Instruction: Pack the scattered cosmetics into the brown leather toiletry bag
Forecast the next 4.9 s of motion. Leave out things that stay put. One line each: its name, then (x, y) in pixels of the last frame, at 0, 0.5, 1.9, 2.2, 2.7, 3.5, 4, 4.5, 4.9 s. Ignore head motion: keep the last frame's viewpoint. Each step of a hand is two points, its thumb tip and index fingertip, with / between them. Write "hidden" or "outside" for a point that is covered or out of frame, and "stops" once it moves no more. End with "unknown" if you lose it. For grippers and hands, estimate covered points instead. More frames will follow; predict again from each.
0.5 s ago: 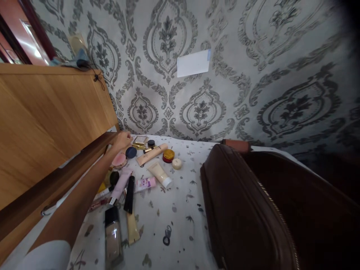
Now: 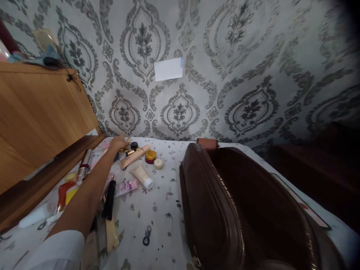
square gold compact: (126, 143) (117, 155) (134, 223) stops
black cosmetic tube: (109, 199) (109, 199) (111, 179) (110, 180) (107, 187) stops
foundation bottle with black cap: (92, 246) (92, 246) (92, 246) (92, 246) (63, 260) (59, 269) stops
white bottle with silver cap: (35, 216) (35, 216) (35, 216) (35, 216) (35, 216) (32, 214) (26, 221) (20, 229) (20, 229)
pink patterned tube: (126, 187) (126, 187) (126, 187) (124, 190) (121, 200) stops
left hand: (130, 144)/(123, 136) (106, 153)/(119, 157) (112, 200)/(114, 192) (121, 201)/(114, 194) (69, 259)/(82, 230) (25, 223)/(21, 218) (60, 201)/(63, 190) (85, 192)/(82, 183) (86, 193)/(89, 179)

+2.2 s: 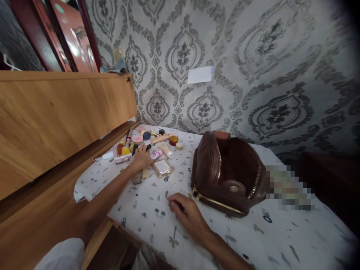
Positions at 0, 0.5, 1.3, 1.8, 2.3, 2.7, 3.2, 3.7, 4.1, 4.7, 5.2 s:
foundation bottle with black cap: (138, 177) (125, 175) stops
left hand: (154, 159)/(150, 155) (130, 174)/(135, 165) (109, 155)/(106, 153) (122, 151)/(122, 147) (134, 150)/(132, 145) (134, 151)/(135, 144) (135, 149)/(134, 143) unknown

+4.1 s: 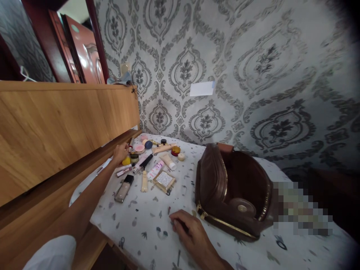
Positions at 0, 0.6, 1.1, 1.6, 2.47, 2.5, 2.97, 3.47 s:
round navy jar: (148, 145) (148, 145) (145, 140) (142, 139) stops
left hand: (129, 149)/(130, 149) (149, 149)/(148, 140) (146, 143)/(144, 140) (143, 142)/(141, 138) (165, 149)/(161, 145) (165, 149)/(162, 145) (174, 151)/(174, 146) (175, 157)/(179, 151)

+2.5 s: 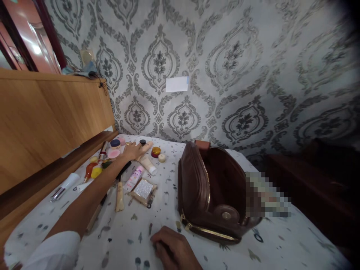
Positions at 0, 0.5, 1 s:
left hand: (144, 151)/(140, 147) (153, 152)/(153, 147) (154, 160)/(158, 153)

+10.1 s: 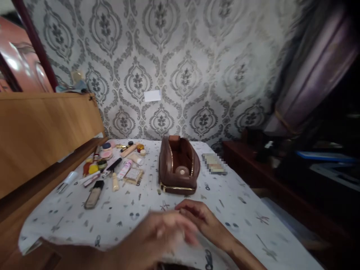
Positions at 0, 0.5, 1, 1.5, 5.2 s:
square gold compact: (134, 175) (134, 175) (134, 175) (135, 174) (139, 183)
right hand: (178, 208)/(175, 214) (142, 188)/(138, 187) (146, 191)/(141, 189) (146, 190)/(142, 188) (141, 185)/(141, 181)

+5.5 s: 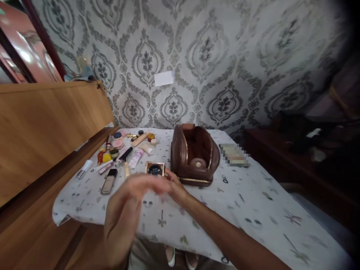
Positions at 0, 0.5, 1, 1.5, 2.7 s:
square gold compact: (155, 170) (156, 168) (155, 177) (155, 172) (207, 127)
left hand: (140, 178)/(149, 171) (153, 171)/(153, 170) (144, 177)/(151, 171) (145, 170)/(154, 168) (188, 153)/(189, 141)
right hand: (157, 175)/(156, 172) (157, 176)/(156, 168) (165, 167)/(154, 168) (161, 175)/(157, 166) (206, 127)/(205, 130)

